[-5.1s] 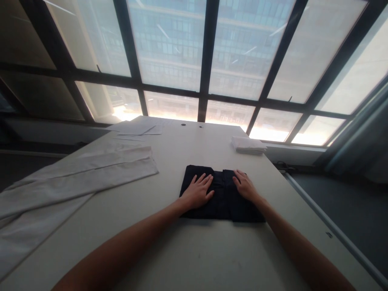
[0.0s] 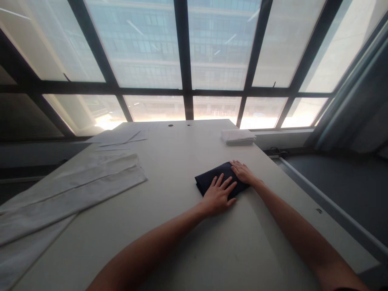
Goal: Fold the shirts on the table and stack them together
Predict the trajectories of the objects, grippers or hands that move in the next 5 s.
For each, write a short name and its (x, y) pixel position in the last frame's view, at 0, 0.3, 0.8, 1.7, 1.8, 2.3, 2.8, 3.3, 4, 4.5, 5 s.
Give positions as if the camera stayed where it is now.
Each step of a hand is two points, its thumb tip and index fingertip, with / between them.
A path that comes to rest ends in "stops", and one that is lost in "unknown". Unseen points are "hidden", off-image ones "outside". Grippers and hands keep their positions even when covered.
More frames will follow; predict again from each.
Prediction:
navy shirt: (222, 179) (222, 180) (223, 184) (223, 184) (223, 184) (222, 180) (219, 178) (220, 176) (217, 175) (222, 172) (222, 169)
left hand: (237, 199)/(237, 183) (227, 204)/(228, 187) (200, 178)/(201, 172) (203, 180)/(204, 173) (205, 181)/(207, 173) (228, 214)/(237, 212) (221, 202)/(229, 195) (213, 199)/(225, 189) (214, 190)/(222, 187) (202, 185)/(212, 183) (207, 174)/(204, 165)
right hand: (233, 167)/(230, 162) (241, 169)/(238, 164) (239, 170)/(234, 164) (247, 168)/(245, 166) (251, 167)/(247, 165) (226, 181)/(219, 175) (232, 179)/(227, 179) (235, 179)/(236, 186) (236, 170)/(231, 172) (241, 174)/(239, 167) (239, 170)/(241, 162)

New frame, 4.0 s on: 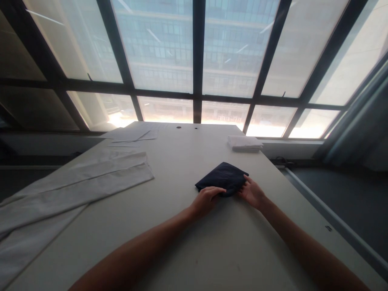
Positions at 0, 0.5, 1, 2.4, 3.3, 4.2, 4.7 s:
navy shirt: (222, 179) (228, 177) (227, 174) (244, 137) (245, 141) stops
white shirt: (91, 179) (91, 179) (91, 179) (91, 179) (91, 179) (91, 179) (91, 188)
left hand: (219, 194)/(227, 192) (207, 189)/(217, 188) (213, 178)/(210, 169) (234, 142)/(233, 137) (204, 171)/(206, 162) (192, 182)/(194, 173) (150, 195)/(150, 180)
right hand: (242, 176)/(236, 178) (247, 181)/(245, 174) (244, 177)/(247, 169) (258, 140)/(259, 136) (217, 164)/(218, 159) (193, 181)/(188, 177) (194, 180)/(189, 177)

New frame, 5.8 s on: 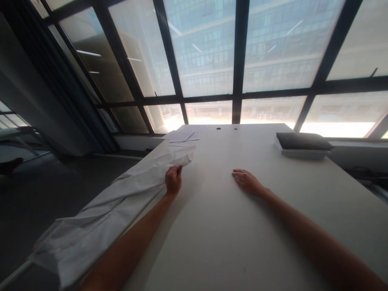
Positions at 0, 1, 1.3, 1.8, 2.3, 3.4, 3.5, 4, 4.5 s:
white shirt: (155, 172) (174, 177) (177, 177) (196, 168) (202, 168) (238, 172) (242, 173) (253, 178) (252, 179)
long white garment: (91, 230) (91, 230) (91, 230) (142, 206) (147, 204) (151, 194) (150, 194) (125, 200) (116, 205)
left hand: (181, 166)/(183, 169) (218, 187)/(223, 186) (214, 185)/(218, 182) (205, 184)/(208, 173) (204, 182)/(206, 172) (201, 183)/(192, 165) (197, 181)/(186, 164) (162, 176)/(151, 176) (164, 179)/(163, 173)
right hand: (236, 179)/(231, 175) (222, 190)/(217, 188) (233, 179)/(228, 181) (253, 170)/(247, 168) (229, 178)/(220, 174) (288, 192)/(269, 183) (293, 196)/(273, 184) (301, 199)/(282, 185) (288, 196)/(276, 182)

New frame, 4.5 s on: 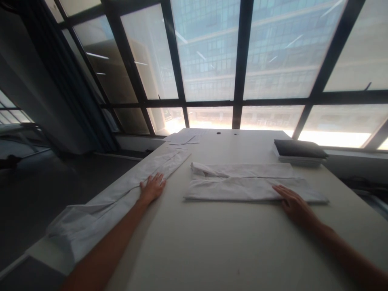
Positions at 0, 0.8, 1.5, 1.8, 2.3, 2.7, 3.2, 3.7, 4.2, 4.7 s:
white shirt: (250, 184) (245, 183) (217, 185) (222, 172) (226, 169) (228, 167) (221, 173) (224, 174) (227, 174) (227, 175)
long white garment: (115, 202) (124, 196) stops
left hand: (164, 180)/(163, 174) (198, 185)/(201, 182) (195, 204)/(199, 200) (216, 191)/(216, 191) (227, 185)/(230, 181) (215, 181)/(215, 175) (199, 169)/(201, 162) (195, 171)/(194, 164) (207, 177)/(209, 171) (207, 177)/(209, 171)
right hand: (284, 201)/(272, 187) (260, 208)/(257, 196) (238, 182)/(236, 174) (241, 170)/(241, 168) (237, 179)/(237, 172) (227, 180)/(227, 179) (237, 178)/(235, 171) unknown

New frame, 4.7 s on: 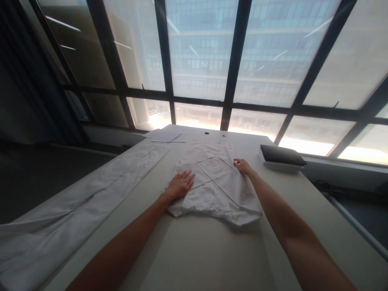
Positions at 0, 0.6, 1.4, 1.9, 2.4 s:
right hand: (235, 163)/(235, 160) (255, 166)/(254, 165) (234, 187)/(235, 179) (237, 187)/(233, 184) (218, 216)/(213, 204)

